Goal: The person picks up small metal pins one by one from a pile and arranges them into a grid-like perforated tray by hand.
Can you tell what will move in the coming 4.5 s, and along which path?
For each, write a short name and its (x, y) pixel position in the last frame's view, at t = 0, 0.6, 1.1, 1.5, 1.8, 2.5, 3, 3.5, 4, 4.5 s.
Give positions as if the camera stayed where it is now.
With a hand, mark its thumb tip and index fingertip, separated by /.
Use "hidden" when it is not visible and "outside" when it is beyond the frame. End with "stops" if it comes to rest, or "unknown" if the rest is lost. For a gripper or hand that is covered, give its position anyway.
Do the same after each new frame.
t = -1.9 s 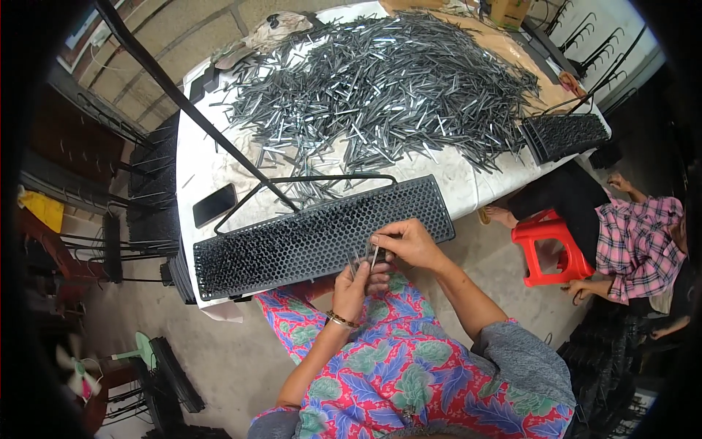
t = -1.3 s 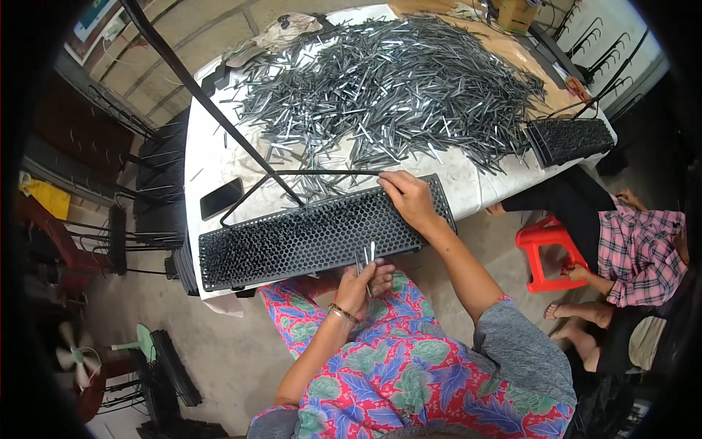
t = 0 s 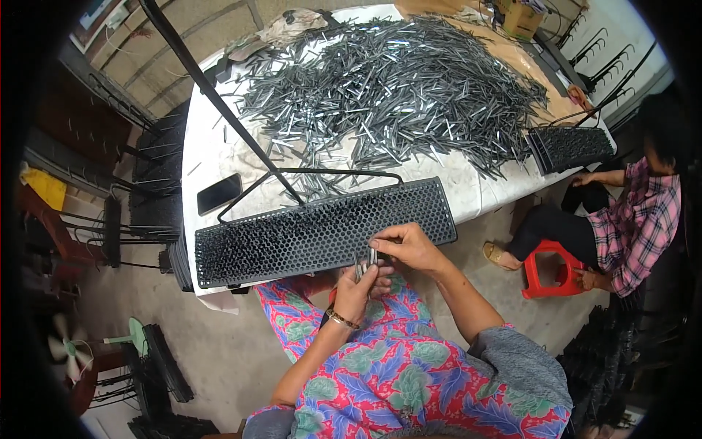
small bunch of metal pins: (366, 262) (367, 270) (366, 268) (364, 266) (362, 263) (371, 265) (373, 263) (369, 260) (371, 252) (381, 254)
left hand: (373, 266)/(380, 261) (375, 267)/(385, 266) (371, 267)/(382, 266) (370, 264)/(381, 263) (369, 261)/(381, 259) (372, 265)/(385, 264) (371, 269)/(384, 268) (369, 265)/(383, 261) (371, 260)/(385, 258) (383, 263)/(396, 265)
right hand: (375, 242)/(372, 243) (387, 188)/(385, 183) (383, 199)/(382, 192) (384, 198)/(382, 191) (375, 232)/(374, 225) (392, 181)/(393, 174) (384, 195)/(386, 190) (383, 189)/(384, 183) (390, 188)/(389, 181) (383, 248)/(379, 248)

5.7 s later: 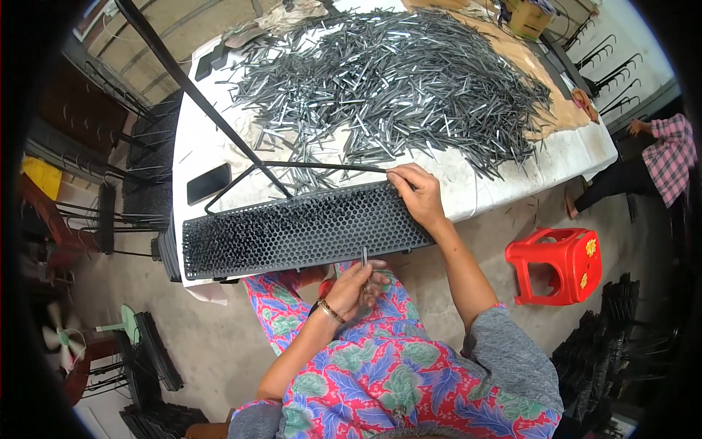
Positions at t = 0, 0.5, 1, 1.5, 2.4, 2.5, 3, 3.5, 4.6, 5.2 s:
left hand: (368, 263)/(382, 265) (368, 265)/(381, 266) (369, 266)/(381, 267) (365, 267)/(376, 268) (376, 262)/(386, 271) (375, 263)/(387, 271) (380, 270)/(391, 264) (378, 273)/(387, 267) (410, 143)/(407, 104) (403, 136)/(392, 106)
right hand: (395, 176)/(391, 170) (386, 186)/(386, 181) (385, 188)/(385, 182) (379, 190)/(378, 186) (372, 253)/(370, 255) (374, 250)/(370, 251) (394, 183)/(393, 180) (385, 191)/(384, 185) (446, 177)/(447, 178) (444, 178)/(447, 180)

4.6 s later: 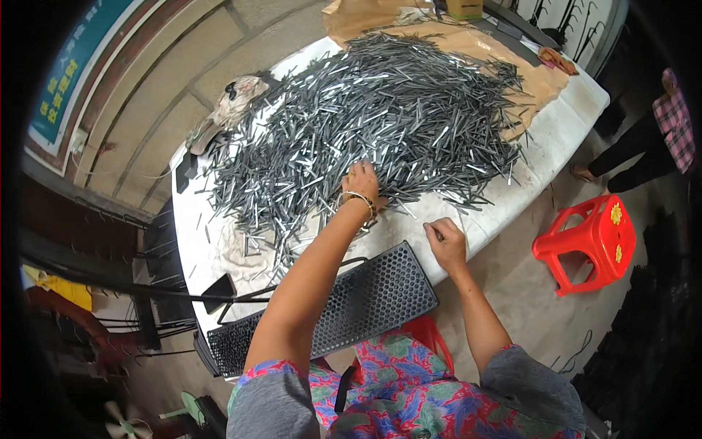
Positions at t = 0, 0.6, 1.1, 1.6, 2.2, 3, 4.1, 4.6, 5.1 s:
large handful of metal pins: hidden hidden hidden (351, 168) (329, 175) (337, 187) (375, 324) (377, 328) (373, 335)
left hand: (383, 201)/(365, 162) (376, 193)/(355, 166) (368, 194)/(353, 173) (349, 186)/(337, 178) (333, 158)/(335, 164) (354, 178)/(344, 177) (394, 333)/(397, 324) (390, 334)/(392, 327) (387, 338)/(392, 333)
right hand: (428, 226)/(431, 227) (427, 228)/(430, 229) (427, 228)/(431, 229) (427, 227)/(430, 229) (427, 223)/(428, 221) (357, 181)/(346, 178) (383, 308)/(381, 308) (390, 287)/(384, 283) (373, 264)/(368, 256)

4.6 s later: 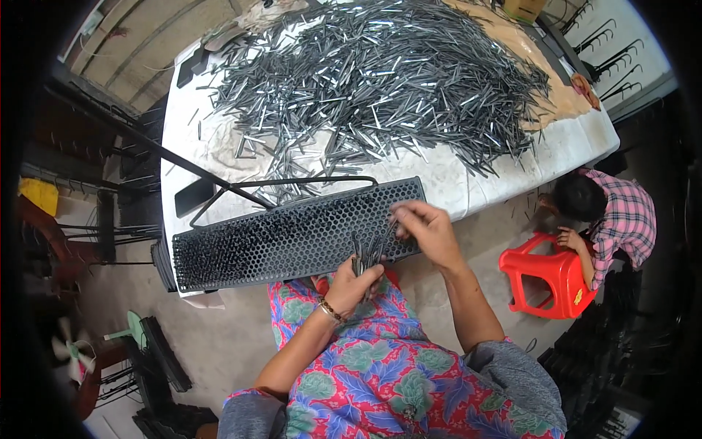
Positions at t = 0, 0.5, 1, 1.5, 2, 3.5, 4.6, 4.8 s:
large handful of metal pins: (367, 258) (363, 265) (372, 265) (374, 271) (367, 275) (365, 271) stops
right hand: (396, 216)/(389, 212) (383, 190)/(380, 181) (361, 252)/(359, 247) (398, 177)/(399, 175) (395, 178)/(394, 176) (386, 191)/(388, 183) (406, 173)/(406, 170) (403, 172)/(406, 169)

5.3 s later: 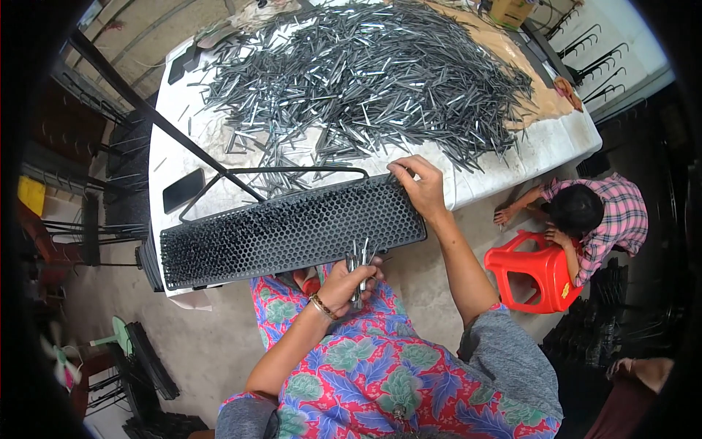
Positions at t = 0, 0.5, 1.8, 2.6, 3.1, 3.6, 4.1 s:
right hand: (394, 168)/(396, 163) (394, 170)/(393, 167) (372, 232)/(369, 236) (411, 164)/(409, 162) (402, 173)/(401, 169) (411, 166)/(410, 162) (411, 170)/(409, 166)

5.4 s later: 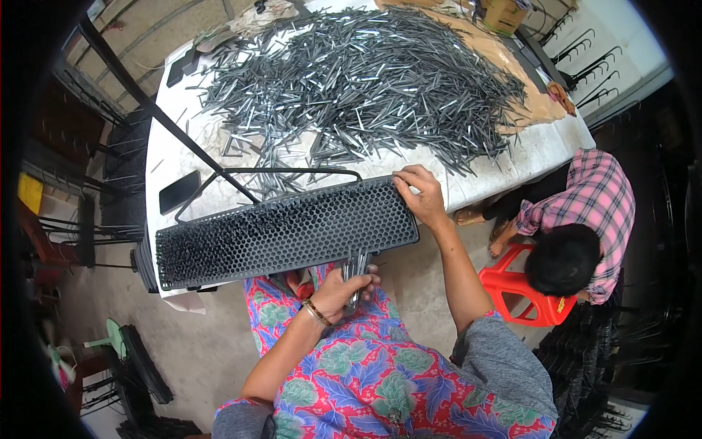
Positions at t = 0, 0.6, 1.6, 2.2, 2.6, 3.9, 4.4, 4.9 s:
large handful of metal pins: (354, 271) (353, 260) (345, 267) (343, 262) (342, 262) (346, 262) (340, 252) (346, 262)
left hand: (368, 277)/(374, 270) (367, 269)/(375, 260) (360, 271)/(366, 266) (358, 266)/(362, 266) (357, 266)/(363, 266) (356, 266)/(361, 264) (351, 256)/(359, 251) (356, 265)/(362, 262)
right hand: (398, 181)/(399, 175) (359, 241)/(357, 241) (375, 177)/(373, 175) (368, 189)/(367, 183) (366, 193)/(367, 185) (380, 186)/(380, 181) (356, 237)/(353, 233) (395, 173)/(396, 171)

